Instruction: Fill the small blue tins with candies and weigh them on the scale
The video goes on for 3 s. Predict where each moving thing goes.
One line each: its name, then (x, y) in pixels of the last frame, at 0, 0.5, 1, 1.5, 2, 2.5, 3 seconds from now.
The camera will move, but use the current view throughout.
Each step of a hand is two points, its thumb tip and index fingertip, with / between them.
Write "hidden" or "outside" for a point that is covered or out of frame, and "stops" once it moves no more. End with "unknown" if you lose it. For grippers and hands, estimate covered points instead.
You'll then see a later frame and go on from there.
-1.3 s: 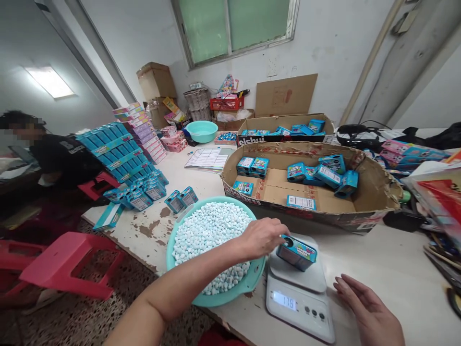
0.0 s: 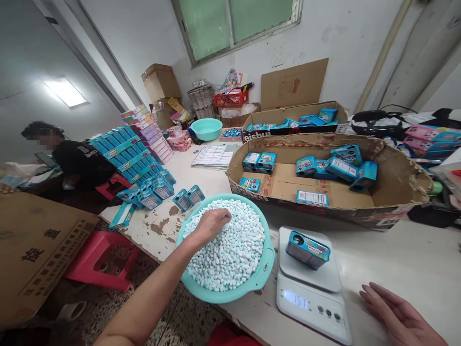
small white candy: (228, 216) (240, 224) (303, 236) hidden hidden hidden hidden
left hand: (229, 218)/(230, 221) (242, 226)/(243, 226) (296, 234)/(304, 241) (283, 222)/(285, 226) (237, 233)/(236, 236) (237, 233)/(237, 237) (283, 237)/(287, 219)
right hand: (363, 285)/(365, 284) (360, 284)/(361, 280) (376, 288)/(373, 285) (386, 293)/(384, 289) (378, 292)/(378, 288) (372, 295)/(375, 291) (367, 340)/(396, 329)

